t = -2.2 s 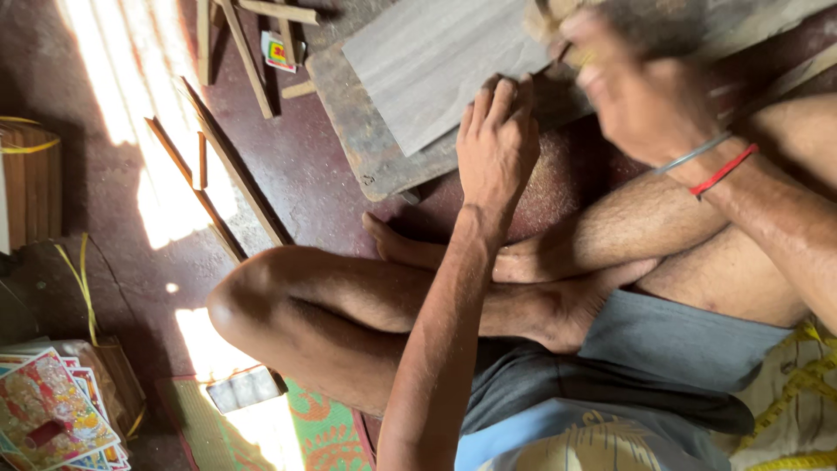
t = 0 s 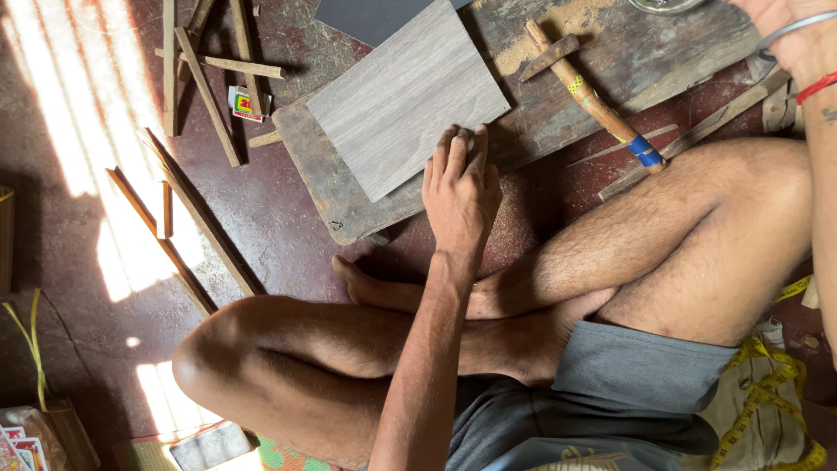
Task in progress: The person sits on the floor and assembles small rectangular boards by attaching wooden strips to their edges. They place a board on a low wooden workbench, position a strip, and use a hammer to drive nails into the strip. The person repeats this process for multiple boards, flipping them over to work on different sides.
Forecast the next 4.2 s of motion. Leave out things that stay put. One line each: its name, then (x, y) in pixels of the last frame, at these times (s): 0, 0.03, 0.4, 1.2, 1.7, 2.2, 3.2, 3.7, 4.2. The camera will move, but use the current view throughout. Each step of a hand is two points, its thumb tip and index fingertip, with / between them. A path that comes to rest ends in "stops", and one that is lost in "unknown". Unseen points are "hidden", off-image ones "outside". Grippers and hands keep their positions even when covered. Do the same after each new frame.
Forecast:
left hand: (481, 164)/(477, 126) (481, 163)/(477, 126) (479, 164)/(477, 125) (479, 164)/(475, 126) (480, 158)/(477, 127) (369, 213)/(349, 190) (377, 197)/(366, 185) (373, 199)/(365, 186) (369, 197)/(366, 187)
right hand: outside outside outside (724, 2)/(726, 3) (704, 13)/(703, 13) (561, 113)/(562, 108) (430, 144)/(423, 138) (434, 146)/(425, 139) (431, 152)/(424, 151)

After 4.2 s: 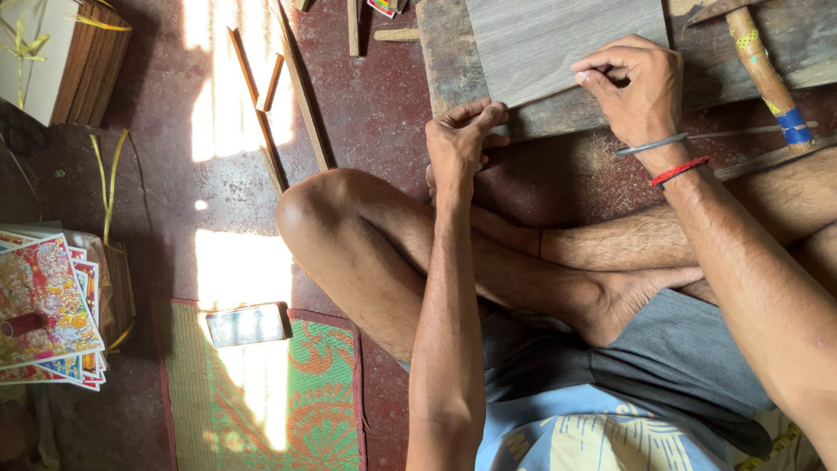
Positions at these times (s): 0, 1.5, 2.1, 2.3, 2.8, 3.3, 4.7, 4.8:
left hand: (493, 111)/(487, 103) (493, 106)/(494, 111) (499, 101)/(497, 110) (496, 102)/(495, 108) (506, 107)/(500, 94) stops
right hand: (582, 74)/(578, 69) (581, 77)/(577, 70) (520, 89)/(517, 83) (522, 87)/(521, 79) (519, 99)/(516, 86) (520, 97)/(512, 87) (522, 82)/(509, 75) (523, 77)/(511, 73)

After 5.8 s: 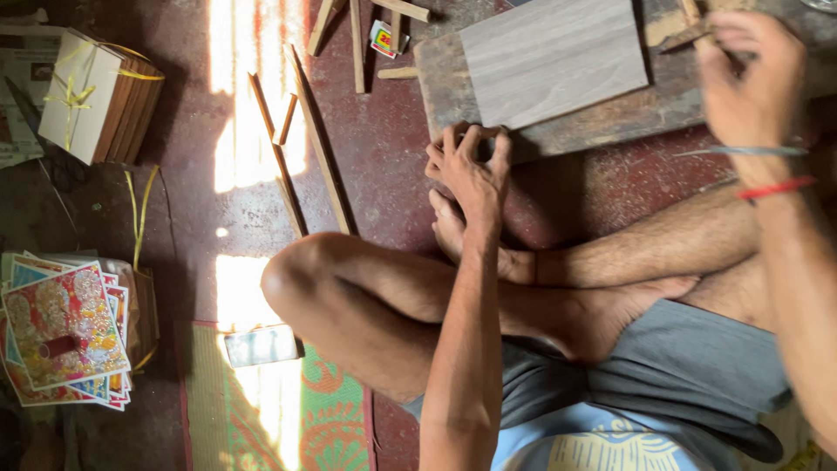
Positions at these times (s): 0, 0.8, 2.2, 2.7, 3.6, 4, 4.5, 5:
wooden-handled hammer with blue tape: (717, 68) (588, 143) (558, 153) (578, 145) (582, 160) (558, 150) (559, 145) (561, 153)
light grey wood-grain board: (555, 55) (545, 59) (546, 66) (543, 63) (556, 65) (553, 67) stops
left hand: (506, 139)/(493, 135) (504, 137)/(490, 133) (503, 141)/(490, 135) (499, 139)/(490, 137) (498, 119)/(492, 128) stops
right hand: (692, 54)/(699, 27) (559, 121)/(565, 74) (532, 140)/(532, 92) (553, 134)/(566, 77) (548, 150)/(559, 113) (525, 141)/(524, 109) (520, 138)/(515, 118) (524, 136)/(518, 121)

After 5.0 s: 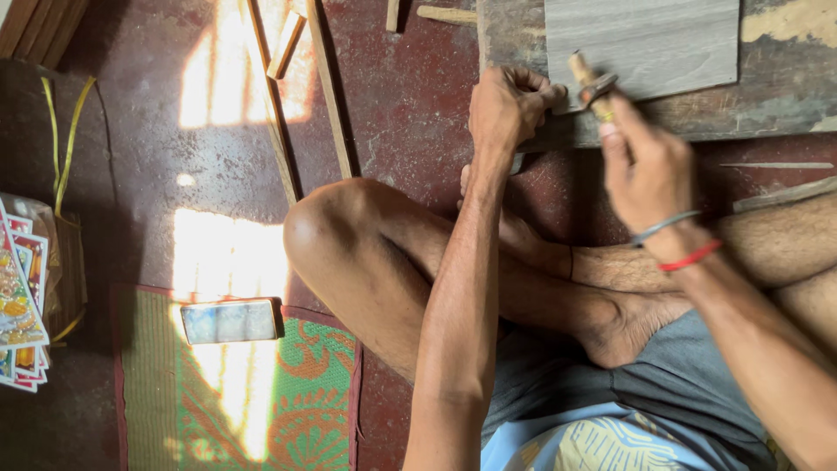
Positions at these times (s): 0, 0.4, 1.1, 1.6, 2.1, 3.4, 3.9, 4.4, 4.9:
wooden-handled hammer with blue tape: (620, 137) (614, 138) (686, 116) (642, 128) outside outside stops
light grey wood-grain board: (643, 37) (647, 35) (644, 34) (639, 26) (629, 6) (565, 20) (575, 23) (632, 20) (632, 20)
left hand: (560, 85)/(550, 95) (559, 83)/(551, 91) (562, 82)/(552, 95) (559, 86)/(546, 97) (564, 92)/(546, 103) (512, 100)/(499, 108) (520, 104)/(505, 112) (636, 94)/(646, 57) outside
right hand: (611, 115)/(602, 95) (607, 118)/(611, 92) (678, 108)/(678, 71) (631, 116)/(628, 89) outside outside unknown

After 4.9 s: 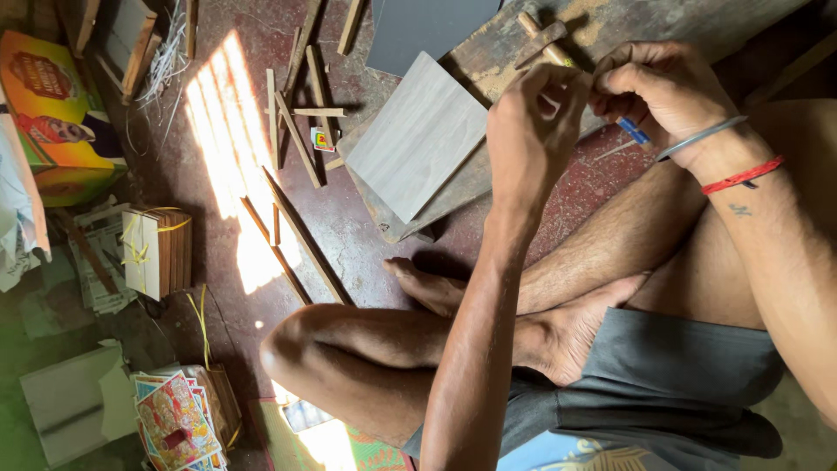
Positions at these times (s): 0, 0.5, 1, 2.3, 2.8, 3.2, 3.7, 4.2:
wooden-handled hammer with blue tape: (581, 79) (581, 79) (581, 79) (581, 79) (576, 121) (593, 112) (537, 158) (477, 206)
light grey wood-grain board: (417, 137) (417, 137) (417, 137) (417, 137) (419, 159) (418, 157) stops
left hand: (580, 84)/(580, 83) outside/(588, 14) (543, 188)/(555, 197) (485, 290)/(469, 275) (451, 210)/(446, 206) (451, 203)/(445, 199) (446, 203)/(439, 197) (445, 203)/(436, 195)
right hand: (614, 76)/(602, 83) (610, 19)/(603, 26) (567, 175)/(565, 160) (488, 280)/(485, 265) (574, 166)/(567, 139) (587, 150)/(586, 108) (518, 154)/(511, 125) (462, 206)/(452, 164)

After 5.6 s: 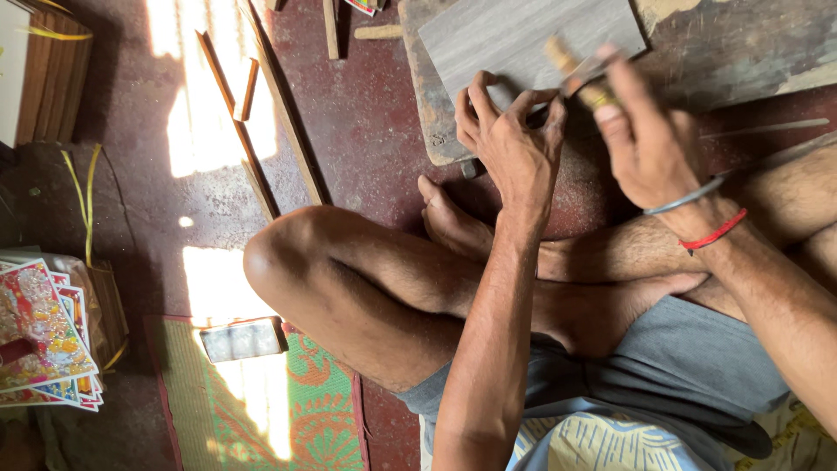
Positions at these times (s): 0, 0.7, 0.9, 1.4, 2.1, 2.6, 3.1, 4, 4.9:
wooden-handled hammer with blue tape: (617, 120) (614, 119) (637, 108) (628, 112) (637, 103) (625, 114) (627, 109) (618, 117) (632, 106)
left hand: (566, 102)/(549, 96) (566, 100)/(551, 95) (568, 102)/(553, 95) (566, 103)/(555, 94) (568, 102)/(557, 93) (568, 106)/(558, 96) (566, 106)/(557, 96) (561, 104)/(553, 94) (538, 116)/(542, 96)
right hand: (614, 98)/(623, 38) (608, 101)/(617, 38) (611, 103)/(621, 43) (621, 93)/(642, 31) (614, 97)/(654, 25) (606, 99)/(635, 32) (610, 98)/(636, 30) (607, 100)/(633, 33) (612, 98)/(641, 32)

